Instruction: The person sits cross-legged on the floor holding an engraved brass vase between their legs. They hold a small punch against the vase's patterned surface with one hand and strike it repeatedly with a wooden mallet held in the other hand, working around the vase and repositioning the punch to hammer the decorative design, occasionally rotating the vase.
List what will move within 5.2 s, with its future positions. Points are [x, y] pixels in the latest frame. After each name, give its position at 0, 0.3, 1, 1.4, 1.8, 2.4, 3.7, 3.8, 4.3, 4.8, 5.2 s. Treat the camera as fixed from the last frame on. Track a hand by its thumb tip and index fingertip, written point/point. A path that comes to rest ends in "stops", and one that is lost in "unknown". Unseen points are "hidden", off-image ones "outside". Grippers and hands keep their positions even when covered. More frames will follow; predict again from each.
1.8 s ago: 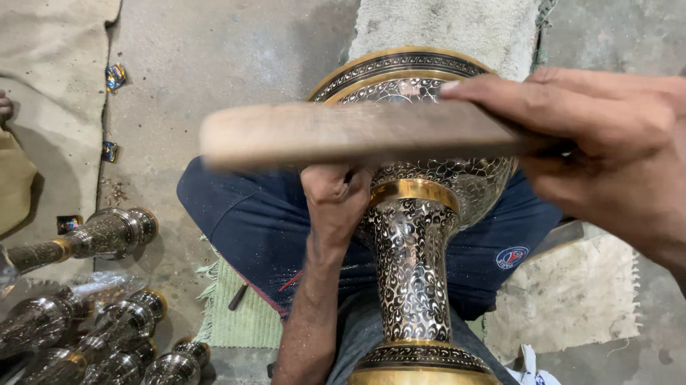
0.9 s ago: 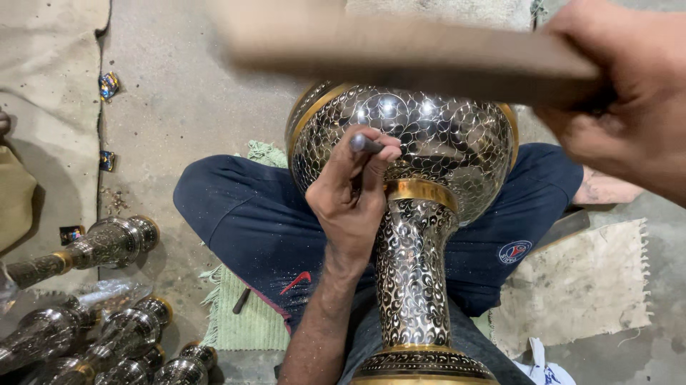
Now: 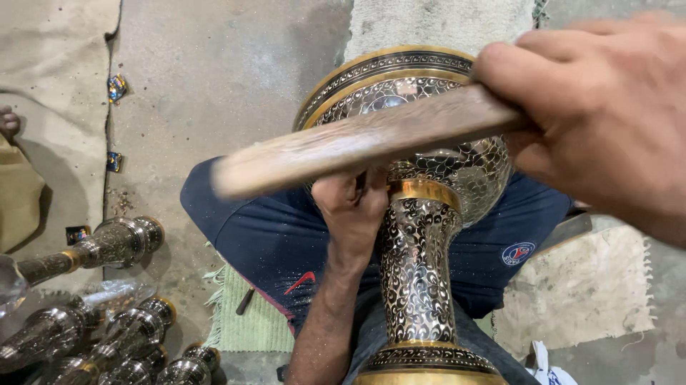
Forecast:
flat wooden mallet stick: [375, 139] [386, 135] [393, 120] [431, 101] [429, 98] [411, 140] [444, 146] [462, 104] [465, 100] [364, 144] [373, 153]
small metal punch: [360, 182] [360, 183] [375, 160] [389, 158] [385, 154] [359, 182] [365, 168] [366, 167] [385, 160] [368, 189] hidden
left hand: [383, 154]/[385, 152] [385, 153]/[383, 151] [396, 162]/[386, 152] [400, 169]/[397, 143] [400, 166]/[389, 141] [395, 167]/[395, 157] [391, 173]/[396, 165] [389, 171]/[373, 146] [403, 166]/[392, 141] [397, 167]/[391, 161] [389, 170]/[386, 164]
right hand: [502, 118]/[494, 86] [513, 116]/[505, 91] [537, 131]/[516, 101] [546, 121]/[537, 98] [548, 127]/[542, 107] [533, 136]/[518, 107] [560, 154]/[552, 129] [569, 130]/[558, 104] [584, 120]/[515, 72] [537, 148]/[454, 99] [528, 146]/[441, 113]

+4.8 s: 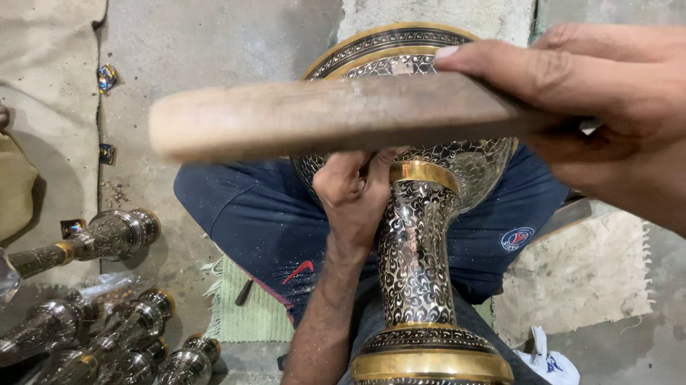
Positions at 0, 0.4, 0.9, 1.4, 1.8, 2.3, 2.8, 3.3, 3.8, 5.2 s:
flat wooden mallet stick: [359, 115] [368, 124] [345, 138] [365, 148] [388, 131] [521, 60] [593, 128] [568, 99] [530, 84] [537, 101]
small metal punch: [364, 167] hidden hidden hidden hidden [327, 111] [483, 104] [492, 109] [481, 115] hidden
large engraved brass vase: [413, 194] [413, 194] [413, 195] [414, 196] [414, 196] [422, 198] [446, 191] [460, 188] [456, 189] [440, 188]
left hand: [394, 143]/[387, 138] [386, 147]/[383, 141] [379, 147]/[382, 147] [388, 148]/[387, 147] [396, 155]/[384, 148] [354, 123]/[331, 94] [488, 121]/[495, 90] [490, 123]/[507, 87] [478, 113]/[491, 88] [467, 126]/[475, 120]
right hand: [540, 114]/[452, 62] [531, 112]/[439, 77] [532, 136]/[440, 77] [535, 136]/[453, 82] [523, 118]/[447, 78] [594, 119]/[618, 63] [634, 181]/[643, 151] [646, 147]/[655, 123] [629, 110]/[638, 93] [641, 101]/[641, 91]

